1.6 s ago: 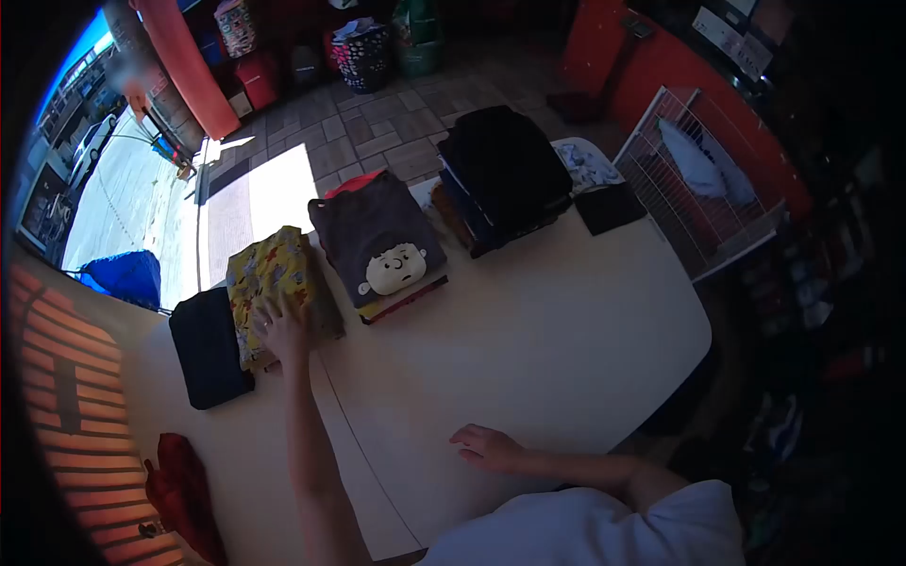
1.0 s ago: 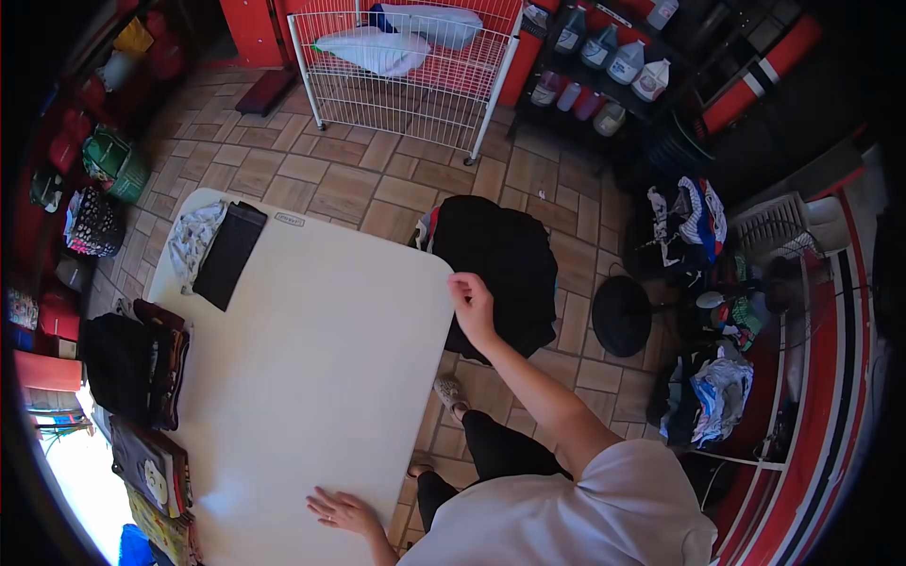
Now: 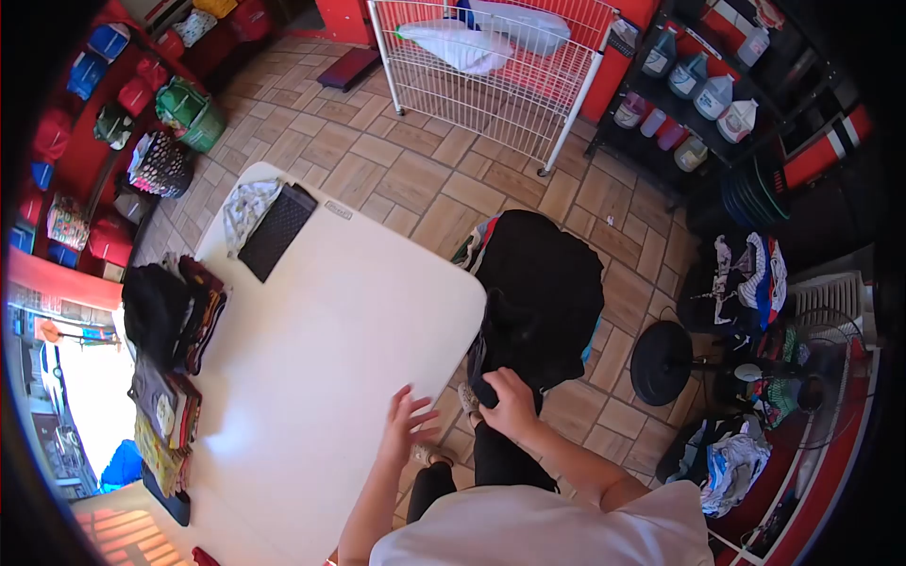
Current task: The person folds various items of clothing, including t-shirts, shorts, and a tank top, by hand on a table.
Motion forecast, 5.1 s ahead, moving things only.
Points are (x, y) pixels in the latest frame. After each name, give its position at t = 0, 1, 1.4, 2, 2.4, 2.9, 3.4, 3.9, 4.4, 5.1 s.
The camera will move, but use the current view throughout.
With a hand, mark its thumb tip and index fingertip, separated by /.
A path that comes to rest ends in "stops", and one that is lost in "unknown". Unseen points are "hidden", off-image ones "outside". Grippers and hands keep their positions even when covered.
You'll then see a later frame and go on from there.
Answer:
black shorts: (507, 347) outside outside outside outside (190, 521) (270, 490) (255, 463) (277, 454) (278, 434)
left hand: (406, 396)/(412, 388) (264, 554)/(247, 524) outside unknown
right hand: (484, 401)/(486, 383) (314, 516)/(308, 496) (275, 522)/(257, 493) outside (342, 466)/(339, 466) (291, 468)/(256, 471) (297, 466)/(281, 444) (260, 430)/(268, 404) (336, 452)/(327, 455) (268, 406)/(268, 388)

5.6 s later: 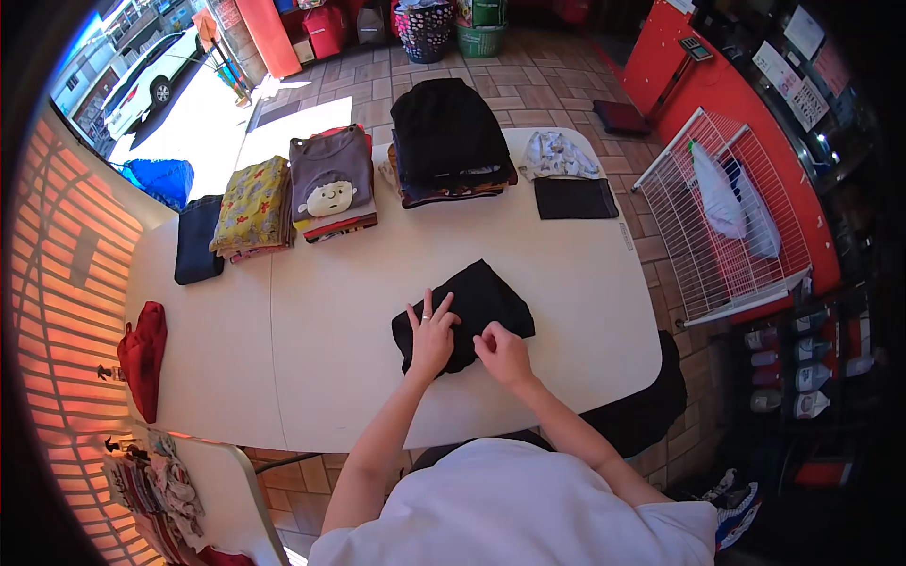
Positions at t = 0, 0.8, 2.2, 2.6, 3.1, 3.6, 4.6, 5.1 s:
black shorts: (467, 311) (469, 243) (458, 132) (444, 119) stops
black pants: (648, 408) (648, 408) (648, 408) (648, 408) (648, 408) (633, 396) (548, 475) (486, 396)
left hand: (445, 328)/(457, 319) (439, 230)/(417, 224) (458, 95)/(434, 78) (549, 298)/(546, 270) (525, 408)/(532, 385) (537, 404)/(542, 384) (414, 451)/(404, 462) (437, 387)/(414, 366)
right hand: (477, 340)/(486, 340) (509, 218)/(520, 216) (520, 189)/(529, 172) (578, 353)/(586, 343) (660, 395)/(662, 393) (641, 407)/(642, 414) (672, 431)/(660, 428) (498, 375)/(511, 353)

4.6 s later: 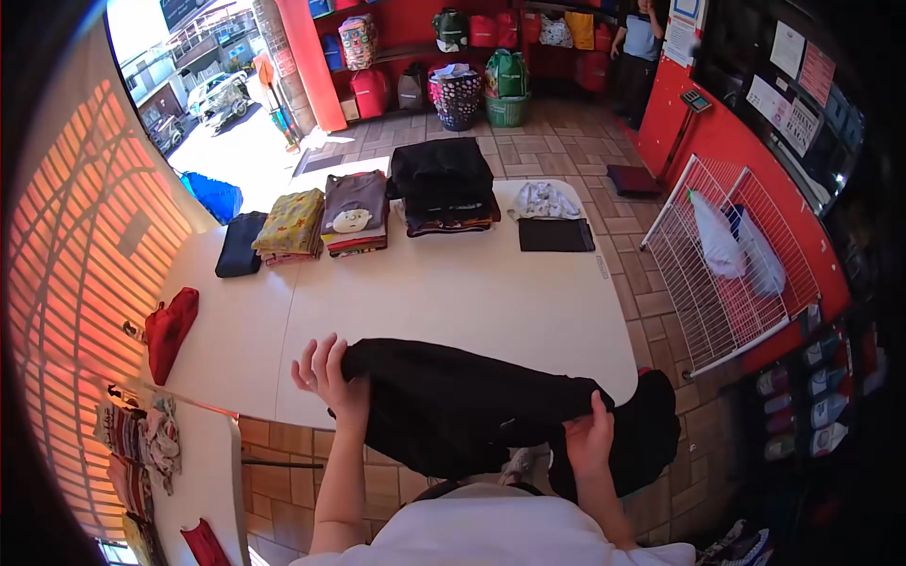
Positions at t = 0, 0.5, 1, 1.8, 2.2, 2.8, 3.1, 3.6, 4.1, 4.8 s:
black pants: (460, 403) (449, 382) (447, 431) (402, 491) (368, 486) outside (277, 519) (359, 256) (390, 336) (384, 326)
left hand: (355, 356)/(340, 343) (409, 371)/(393, 351) (378, 452)/(385, 427) (427, 470)/(399, 445) (369, 487)/(324, 486) unknown
right hand: (599, 392)/(584, 387) (458, 358)/(470, 339) (472, 427)/(461, 414) (436, 439)/(435, 409) (435, 477)/(450, 446) (428, 492)/(423, 477) (463, 465)/(461, 452) (629, 312)/(654, 291) (505, 356)/(526, 346) (473, 317)/(485, 288)

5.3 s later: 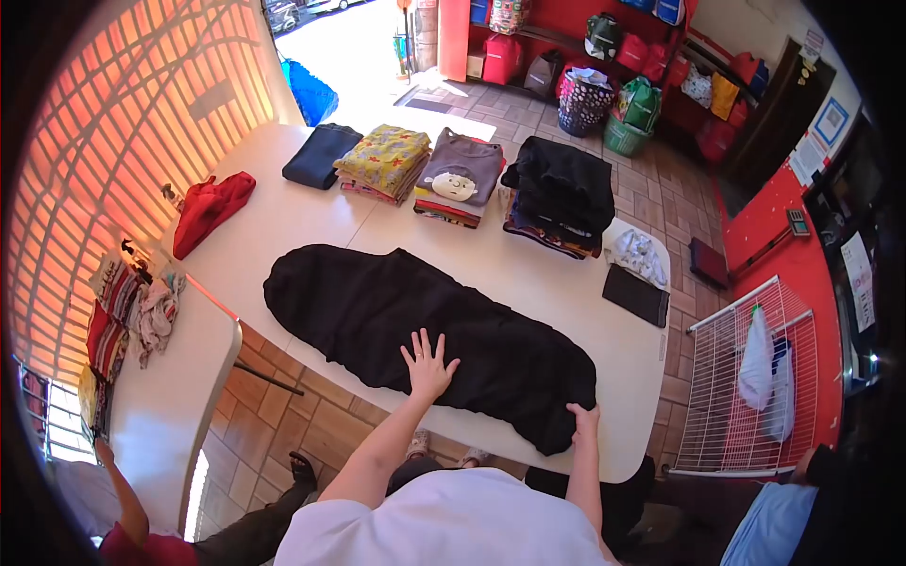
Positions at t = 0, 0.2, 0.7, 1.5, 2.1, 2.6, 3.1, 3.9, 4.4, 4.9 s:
black pants: (432, 337) (452, 349) (407, 342) (383, 318) (335, 311) (352, 310) (251, 186) (302, 124) (317, 129) (340, 152)
left hand: (458, 361)/(441, 335) (477, 378)/(459, 348) (387, 310)/(416, 301) (403, 404)/(408, 350) (351, 370)/(357, 369) (342, 326)/(339, 328) (254, 208)/(271, 216) (295, 133)/(291, 119) (322, 163)/(318, 154) (403, 359)/(401, 335)
right hand: (575, 401)/(594, 393) (637, 415)/(630, 405) (475, 351)/(491, 328) (470, 377)/(475, 373) (354, 319)/(357, 292) (380, 353)/(394, 343) (285, 209)/(296, 202) (318, 162)/(337, 160) (317, 265)/(333, 251) (399, 357)/(406, 340)

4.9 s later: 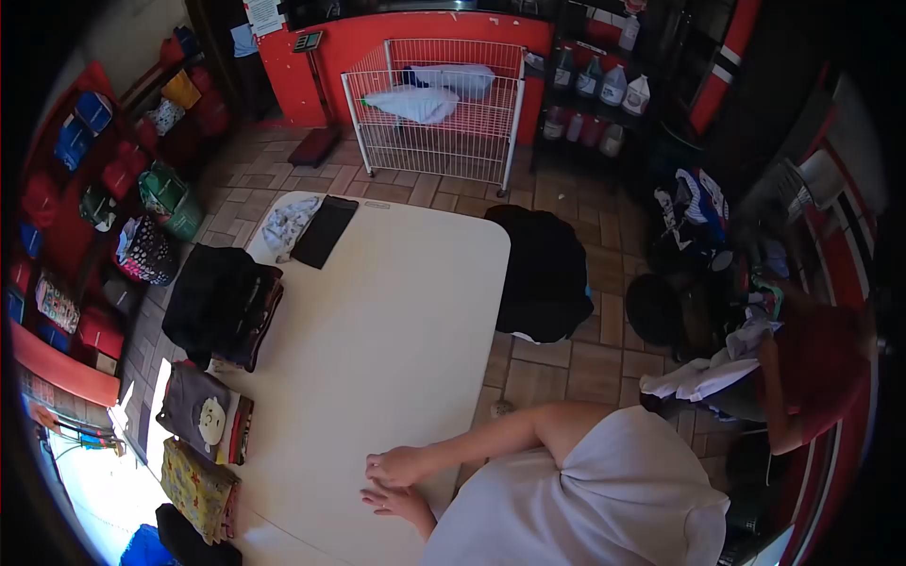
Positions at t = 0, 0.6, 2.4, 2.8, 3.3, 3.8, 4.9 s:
black logo t-shirt: (544, 273) (544, 273) (553, 223) (537, 238) (504, 343) (412, 347) (374, 374)
left hand: (397, 477)/(371, 481) (421, 399)/(383, 378) (437, 358)/(402, 320) (520, 264)/(516, 255) (466, 377)/(435, 357) (379, 418)/(338, 444) (393, 331)/(385, 344)
right hand: (393, 484)/(372, 478) (515, 296)/(513, 286) (568, 233)/(569, 239) (556, 229)/(561, 232) (571, 276)/(560, 264) (451, 280)/(460, 252) (413, 324)/(412, 318)

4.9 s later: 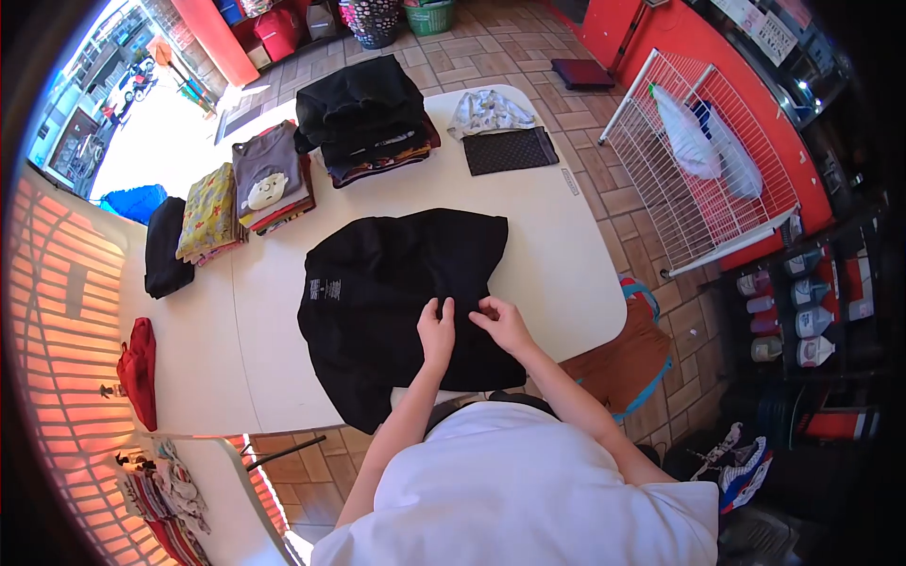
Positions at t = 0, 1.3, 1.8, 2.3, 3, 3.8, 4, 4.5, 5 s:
black logo t-shirt: (403, 304) (383, 325) (331, 388) (348, 422) (384, 402) (383, 274) (382, 296) (388, 319) (367, 345)
left hand: (451, 299)/(437, 296) (330, 364)/(357, 335) (294, 411)/(313, 379) (276, 414)/(294, 385) (295, 361)/(320, 341) (205, 356)/(216, 324) (348, 374)/(353, 361) (413, 413)/(408, 394) (410, 392)/(403, 385)
right hand: (469, 315)/(476, 307) (463, 403)/(440, 374) (383, 315)/(366, 260) (489, 232)/(477, 140) (450, 265)/(418, 218) (586, 186)/(553, 174) (467, 326)/(453, 286) (464, 369)/(453, 357) (424, 359)/(413, 347)

